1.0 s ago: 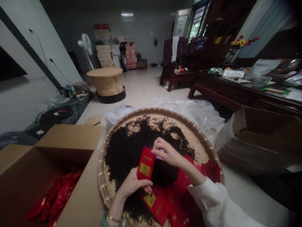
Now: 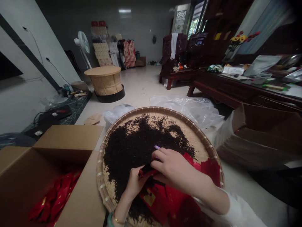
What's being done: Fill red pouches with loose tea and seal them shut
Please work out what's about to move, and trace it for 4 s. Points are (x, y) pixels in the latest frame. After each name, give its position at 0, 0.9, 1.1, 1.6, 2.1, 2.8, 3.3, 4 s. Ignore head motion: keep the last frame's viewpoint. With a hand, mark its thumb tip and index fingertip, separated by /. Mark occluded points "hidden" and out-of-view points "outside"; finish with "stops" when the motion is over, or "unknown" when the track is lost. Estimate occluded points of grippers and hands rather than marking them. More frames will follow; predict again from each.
red pouch with gold label: (147, 172) (149, 174) (149, 176) (147, 169) (150, 178) (145, 172) (151, 176) (150, 176)
purple clamp heat sealer: (159, 149) (159, 149) (159, 149) (159, 149) (159, 149) (166, 155) (160, 159) (158, 158)
right hand: (152, 177)/(154, 171) (148, 182)/(149, 176) (146, 166)/(153, 172) (145, 157)/(151, 161) (146, 160)/(150, 164) (161, 158)/(160, 148) (152, 165)/(150, 155) (149, 160)/(149, 160)

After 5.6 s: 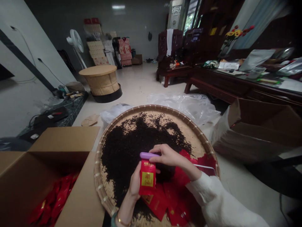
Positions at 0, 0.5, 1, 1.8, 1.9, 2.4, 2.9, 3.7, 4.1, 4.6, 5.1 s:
red pouch with gold label: (148, 176) (147, 176) (146, 179) (146, 180) (146, 180) (146, 179) (147, 173) (148, 178) (147, 178) (106, 167) (78, 202)
purple clamp heat sealer: (155, 157) (154, 158) (154, 160) (155, 161) (155, 161) (155, 160) (155, 157) (169, 153) (169, 153) (164, 153) (166, 155)
red pouch with gold label: (155, 203) (155, 203) (155, 203) (155, 203) (155, 203) (155, 203) (155, 203) (155, 203) (155, 203) (155, 203) (148, 198)
left hand: (142, 160)/(156, 167) (146, 156)/(149, 154) (144, 156)/(147, 160) (145, 156)/(147, 161) (145, 156)/(147, 161) (145, 157)/(147, 161) (151, 161)/(150, 155) (142, 156)/(151, 165) (143, 157)/(156, 175) (95, 164)/(110, 154) (144, 177)/(144, 163)
right hand: (148, 161)/(147, 159) (147, 162)/(143, 156) (146, 163)/(148, 163) (146, 164)/(147, 164) (146, 164)/(147, 164) (146, 164)/(147, 164) (148, 159)/(147, 158) (141, 156)/(145, 159) (143, 156)/(148, 160) (158, 145)/(155, 155) (157, 200)/(152, 195)

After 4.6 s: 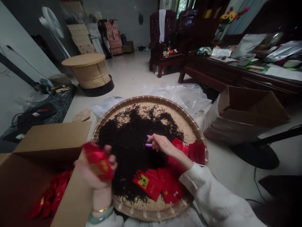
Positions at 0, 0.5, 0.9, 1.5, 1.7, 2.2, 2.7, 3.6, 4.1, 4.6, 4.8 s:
red pouch with gold label: (98, 161) (71, 197) (71, 197) (76, 197) hidden hidden hidden hidden hidden hidden hidden
red pouch with gold label: (148, 185) (144, 184) (144, 183) (147, 185) (148, 190) (155, 219) (144, 215) (131, 202) (134, 196) (130, 191) (127, 191)
left hand: (87, 160)/(101, 149) (138, 167)/(139, 154) (102, 174)/(102, 169) (80, 194)/(80, 182) (82, 186)/(77, 174) (143, 176)/(145, 175) (138, 175)/(139, 175) (134, 169)/(142, 183) (140, 171)/(146, 176) (141, 173)/(146, 162) (141, 174)/(146, 162)
right hand: (151, 136)/(148, 145) (152, 185)/(148, 182) (155, 187)/(151, 187) (157, 174)/(156, 177) (157, 173)/(156, 176) (155, 167)/(151, 161) (146, 166)/(143, 162) (136, 189)/(138, 192) (139, 195)/(138, 192) (137, 180)/(149, 184) (139, 182)/(151, 182)

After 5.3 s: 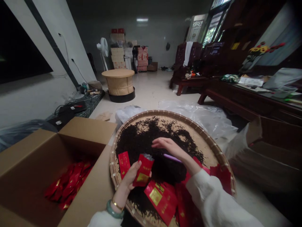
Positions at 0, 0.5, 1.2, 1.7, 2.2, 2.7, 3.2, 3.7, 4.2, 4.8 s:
red pouch with gold label: (143, 170) (135, 166) (139, 166) (143, 161) (149, 157) (144, 158) (141, 159) (143, 161) (147, 171) (148, 167)
left hand: (141, 161)/(149, 164) (131, 153)/(141, 161) (137, 158)/(144, 158) (146, 161)/(140, 154) (150, 160)/(147, 155) (145, 160)/(143, 153) (144, 162)/(139, 150) (145, 164)/(141, 149) (146, 166)/(141, 145) (150, 167)/(151, 159)
right hand: (156, 141)/(149, 144) (136, 159)/(131, 145) (135, 152)/(134, 152) (154, 137)/(149, 140) (162, 133)/(155, 135) (157, 139)/(145, 145) (146, 163)/(142, 157) (150, 155)/(148, 157) (150, 159)/(145, 159) (152, 156)/(156, 153)

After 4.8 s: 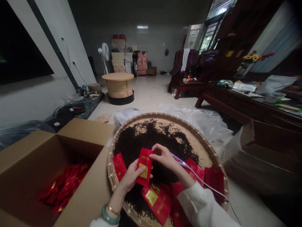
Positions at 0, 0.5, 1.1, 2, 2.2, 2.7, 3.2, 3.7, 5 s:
purple clamp heat sealer: (178, 160) (178, 160) (178, 160) (178, 160) (178, 160) (173, 157) (169, 153) (160, 160) (160, 161)
red pouch with gold label: (144, 167) (149, 165) (147, 167) (149, 172) (149, 173) (148, 171) (150, 171) (152, 175) (152, 178)
left hand: (146, 167)/(147, 159) (153, 184)/(150, 162) (151, 178)/(151, 166) (147, 158)/(152, 163) (150, 160)/(152, 162) (153, 166)/(151, 163) (157, 169)/(154, 165) (161, 172)/(158, 169) (151, 156)/(153, 154)
right hand: (148, 156)/(152, 154) (155, 150)/(157, 156) (151, 165)/(149, 166) (148, 159)/(154, 161) (148, 160)/(153, 161) (166, 160)/(166, 150) (163, 157)/(160, 148) (152, 162)/(149, 158) (151, 163)/(147, 157)

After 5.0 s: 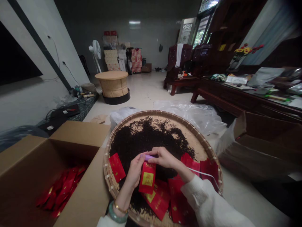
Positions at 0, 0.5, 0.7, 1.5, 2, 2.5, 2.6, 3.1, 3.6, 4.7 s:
purple clamp heat sealer: (155, 159) (155, 159) (155, 159) (155, 159) (155, 159) (154, 158) (155, 154) (169, 155) stops
red pouch with gold label: (117, 168) (117, 168) (117, 168) (117, 168) (117, 168) (117, 168) (117, 168) (117, 168) (117, 168) (115, 161)
left hand: (146, 154)/(149, 153) (145, 154)/(148, 153) (145, 155)/(149, 153) (146, 155)/(149, 153) (145, 155)/(148, 153) (149, 159)/(147, 151) (151, 162)/(148, 152) (148, 158)/(146, 163) (143, 157)/(146, 161) (124, 172)/(122, 151)
right hand: (147, 162)/(143, 156) (147, 162)/(144, 159) (147, 162)/(144, 158) (147, 162)/(143, 157) (147, 162)/(143, 157) (146, 160)/(143, 156) (149, 156)/(146, 150) (149, 156)/(152, 158) (150, 160)/(150, 166) (153, 155)/(153, 157)

